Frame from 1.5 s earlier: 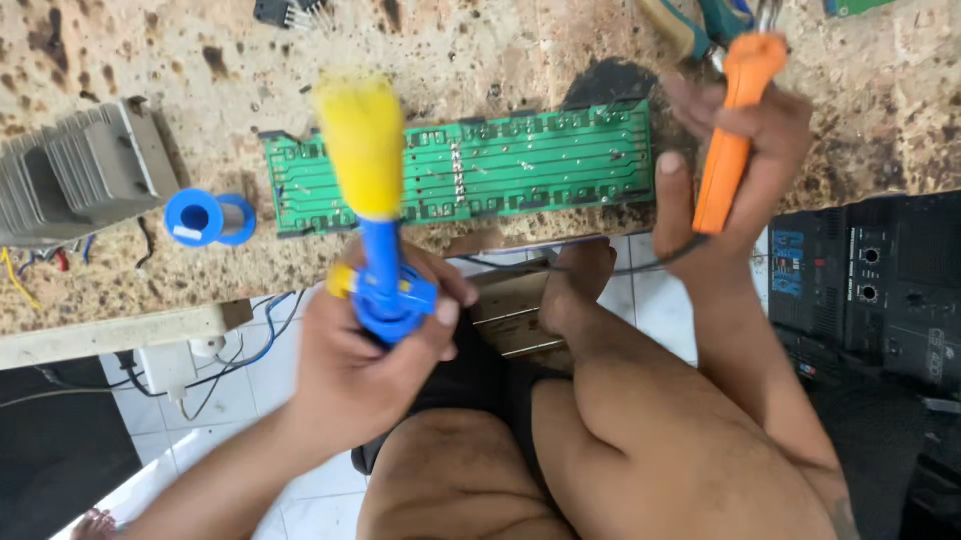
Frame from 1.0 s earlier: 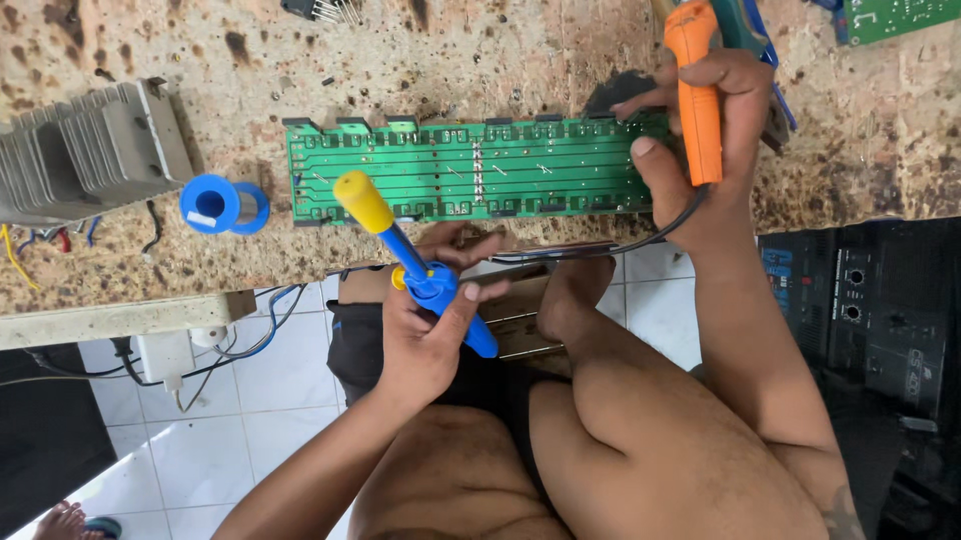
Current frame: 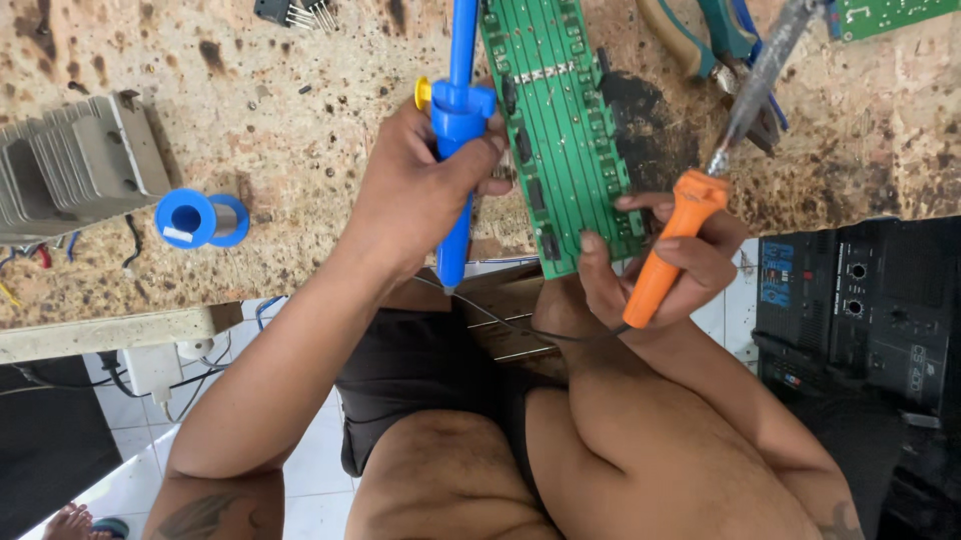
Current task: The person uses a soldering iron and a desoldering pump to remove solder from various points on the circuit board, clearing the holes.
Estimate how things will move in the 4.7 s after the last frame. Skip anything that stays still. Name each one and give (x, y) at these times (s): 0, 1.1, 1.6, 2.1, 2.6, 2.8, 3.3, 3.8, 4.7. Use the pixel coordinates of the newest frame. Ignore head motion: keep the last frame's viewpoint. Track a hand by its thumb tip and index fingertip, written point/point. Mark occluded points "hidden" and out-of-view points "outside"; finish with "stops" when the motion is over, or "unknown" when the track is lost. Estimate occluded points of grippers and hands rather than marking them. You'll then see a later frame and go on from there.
long green circuit board: (550, 105) (514, 107) (514, 107) (514, 107) (494, 87) (458, 109) (465, 104) (474, 111) (475, 112)
blue and yellow desoldering pump: (458, 117) (496, 367) (413, 379) (423, 228) (449, 181) (418, 187) (421, 185) (424, 179) (238, 183)
orange-handled soldering iron: (701, 187) (610, 279) (537, 331) (665, 160) (652, 150) (620, 135) (677, 338) (648, 331) (609, 317)
left hand: (505, 137)/(509, 151) (489, 389)/(478, 361) (526, 374)/(532, 377) (473, 230)/(488, 237) (491, 202)/(498, 170) (457, 202)/(460, 177) (459, 206)/(446, 161) (462, 199)/(454, 170) (169, 226)/(288, 136)
right hand: (602, 238)/(664, 249) (681, 461)/(664, 366) (613, 469)/(582, 405) (600, 241)/(640, 216) (575, 242)/(638, 207) (548, 232)/(608, 195) (690, 392)/(699, 395) (662, 381)/(649, 362) (623, 376)/(610, 350)

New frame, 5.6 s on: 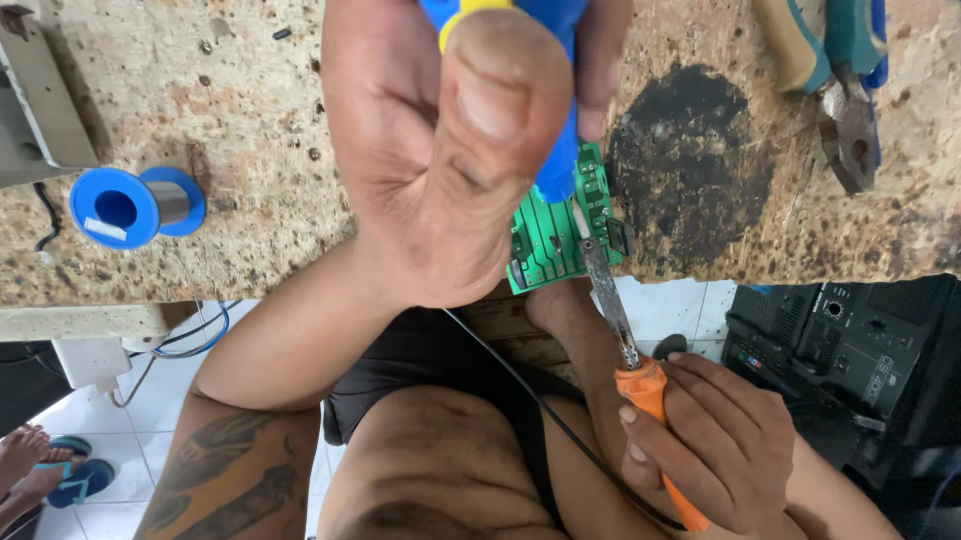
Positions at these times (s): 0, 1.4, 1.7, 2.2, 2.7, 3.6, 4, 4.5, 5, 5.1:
long green circuit board: (553, 237) (553, 237) (553, 237) (553, 237) (553, 237) (610, 131) (607, 145) (611, 145) (594, 105) (594, 105)
blue and yellow desoldering pump: (553, 75) (493, 435) (505, 428) (459, 395) (456, 306) (532, 190) (528, 202) (530, 202) (223, 395) (204, 331)
orange-handled soldering iron: (638, 375) (936, 467) (748, 449) (618, 413) (757, 261) (761, 206) (719, 405) (703, 384) stops
left hand: (524, 69)/(571, 45) (448, 463)/(490, 431) (480, 440)/(485, 420) (563, 411)/(561, 406) (511, 311)/(458, 239) (559, 245)/(527, 147) (554, 254)/(529, 159) (554, 251)/(528, 158) outside/(310, 217) unknown
right hand: (644, 439)/(628, 414) outside/(828, 482) outside (643, 516)/(615, 478) (654, 350)/(704, 326) (662, 291)/(715, 279) (738, 483)/(719, 454) (725, 455)/(705, 424) stops

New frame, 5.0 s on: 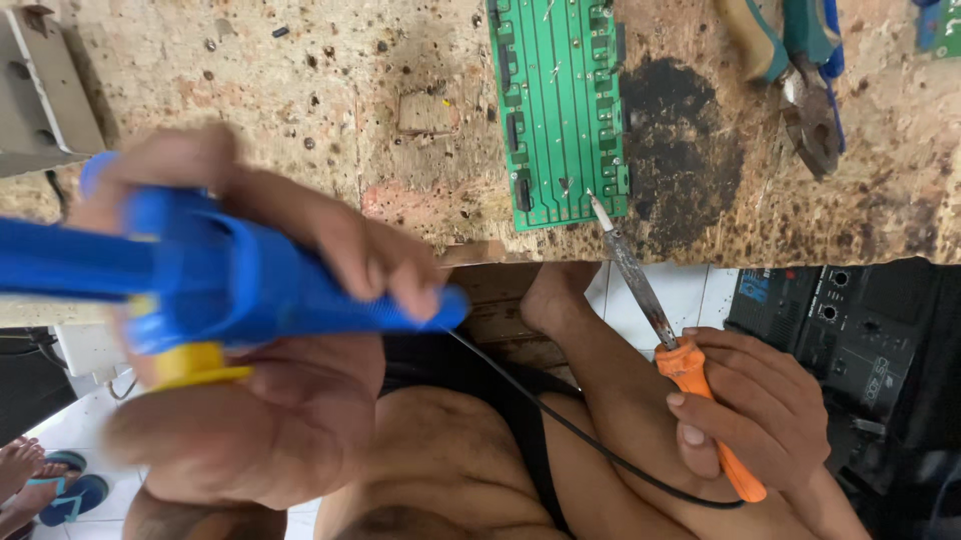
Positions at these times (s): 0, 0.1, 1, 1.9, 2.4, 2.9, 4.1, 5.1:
long green circuit board: (559, 98) (559, 98) (559, 98) (559, 98) (559, 98) (559, 98) (559, 98) (543, 31)
blue and yellow desoldering pump: (203, 278) (186, 207) (497, 66) (174, 175) (518, 402) (458, 377) (568, 165) (605, 192)
orange-handled soldering iron: (677, 355) (677, 356) (677, 358) (810, 366) (763, 335) (613, 385) (677, 353) (674, 347)
left hand: (198, 371)/(287, 155) (208, 309)/(299, 103) (467, 115)/outside (355, 270)/(384, 109) (498, 415)/(502, 378) (575, 394)/(570, 399) (494, 195)/(538, 134) (569, 139)/(598, 151)
right hand: (697, 420)/(681, 401) (695, 420)/(681, 403) (694, 421)/(677, 404) (774, 427)/(766, 370) outside/(788, 421) outside/(657, 492) (710, 424)/(682, 392) (710, 412)/(685, 387)

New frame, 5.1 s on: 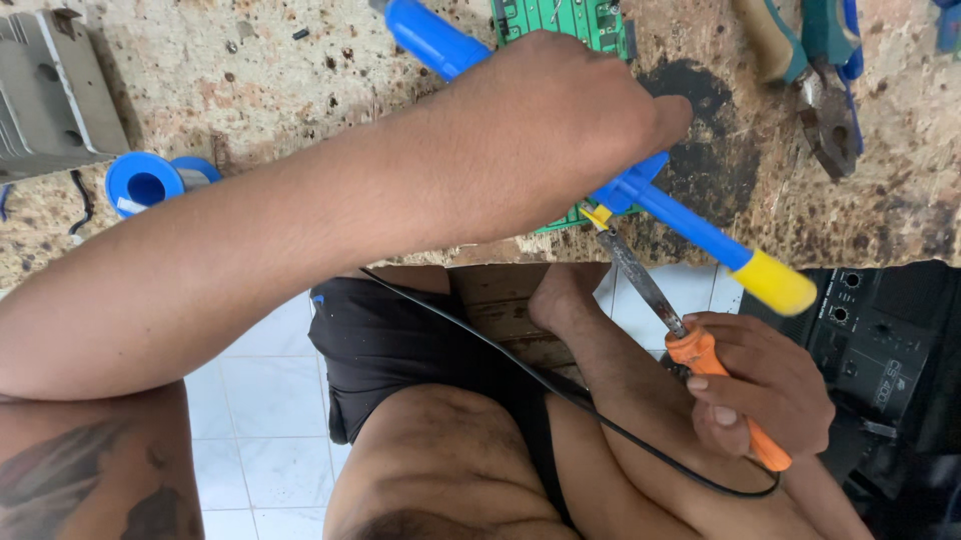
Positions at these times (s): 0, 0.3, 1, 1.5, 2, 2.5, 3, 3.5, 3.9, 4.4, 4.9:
long green circuit board: (563, 21) (559, 18) (566, 23) (571, 18) (571, 16) (575, 19) stops
blue and yellow desoldering pump: (619, 186) (609, 168) (600, 180) (602, 177) (601, 180) (602, 179) (600, 180) (598, 178) (591, 162) stops
orange-handled soldering iron: (686, 342) (692, 335) (687, 339) (671, 350) (674, 350) (685, 343) (684, 341) (686, 338) (666, 354) (678, 349) (675, 347)
left hand: (582, 132)/(612, 144) (564, 134)/(604, 136) (561, 148)/(628, 148) (563, 149)/(633, 144) (555, 156)/(631, 148) (559, 158)/(627, 151) (557, 157)/(627, 156) (560, 161)/(630, 155) (538, 156)/(603, 148) stops
right hand: (722, 407)/(697, 382) (750, 401)/(713, 377) (737, 407)/(706, 376) (689, 417)/(674, 394) (696, 419)/(674, 391) (726, 414)/(693, 384) (726, 411)/(697, 380) (721, 410)/(698, 381) (685, 443)/(668, 400) (706, 423)/(682, 392) (698, 420)/(677, 386)

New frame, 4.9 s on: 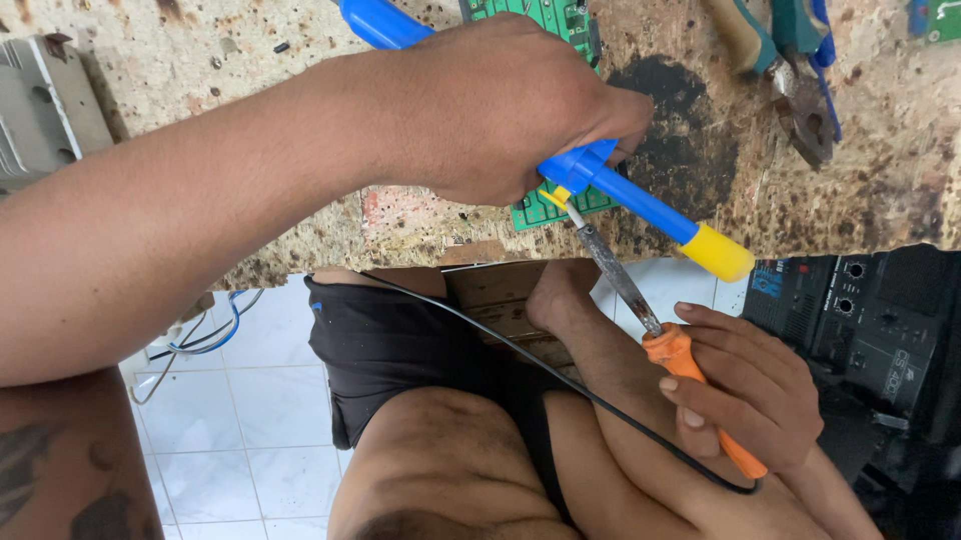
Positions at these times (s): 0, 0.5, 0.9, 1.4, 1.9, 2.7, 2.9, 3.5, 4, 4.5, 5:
long green circuit board: (551, 15) (554, 15) (555, 13) (555, 15) (556, 17) (554, 17) (553, 15) (549, 14) (548, 17) (538, 91) (538, 91)
blue and yellow desoldering pump: (571, 165) (572, 165) (571, 161) (576, 165) (569, 159) (566, 160) (566, 155) (571, 152) (570, 145) (464, 277) (543, 398)
orange-handled soldering iron: (662, 339) (665, 338) (667, 337) (670, 335) (669, 335) (670, 336) (668, 333) (684, 340) (685, 338) (725, 364) (680, 340)
left hand: (522, 156)/(582, 149) (522, 153)/(580, 149) (522, 155)/(580, 151) (521, 161)/(586, 150) (519, 155)/(577, 153) (510, 167)/(572, 154) (510, 162)/(575, 146) (524, 162)/(589, 146) (529, 154)/(584, 137) (444, 338)/(481, 185) (522, 384)/(529, 382)
right hand: (687, 411)/(666, 377) (696, 409)/(669, 376) (701, 412)/(673, 378) (703, 409)/(677, 375) (693, 406)/(675, 376) (698, 405)/(675, 375) (690, 402)/(670, 372) (710, 417)/(682, 379) (710, 412)/(686, 377) (732, 420)/(729, 405) (745, 474)/(716, 403)

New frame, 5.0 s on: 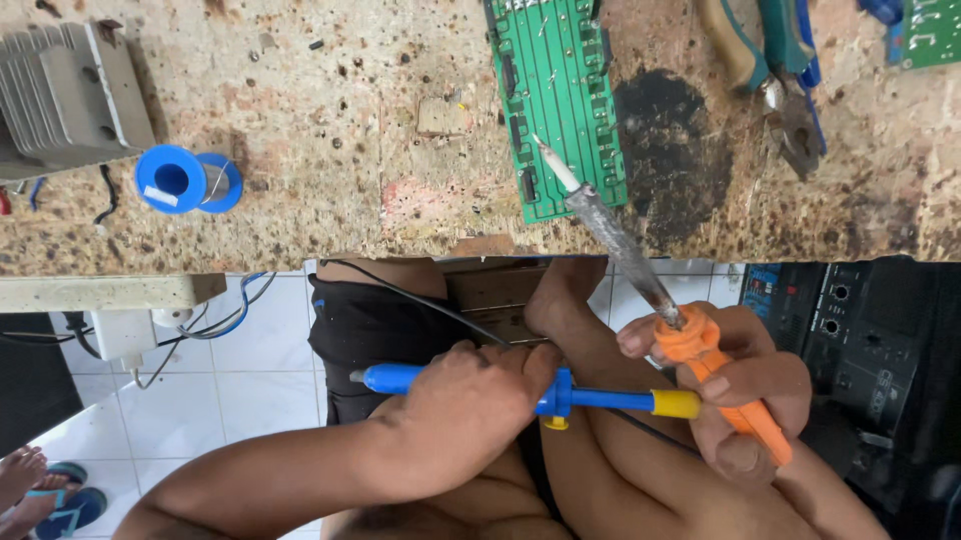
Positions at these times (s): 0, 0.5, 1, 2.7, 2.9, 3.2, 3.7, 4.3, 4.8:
blue and yellow desoldering pump: (544, 393) (475, 366) (488, 313) hidden (577, 83) (583, 105) (468, 56) (519, 384) (490, 351)
orange-handled soldering iron: (680, 327) (621, 332) (703, 350) (686, 315) (686, 315) (683, 313) (740, 354) (728, 305) (672, 319)
left hand: (523, 379)/(530, 378) (571, 368)/(576, 367) (533, 315)/(502, 296) unknown
right hand: (741, 450)/(713, 387) (684, 443)/(650, 397) (737, 412)/(718, 398) (733, 376)/(702, 357) (733, 377)/(702, 357) (729, 367)/(697, 358) (769, 401)/(733, 354) (793, 471)/(754, 378) (741, 475)/(705, 395)

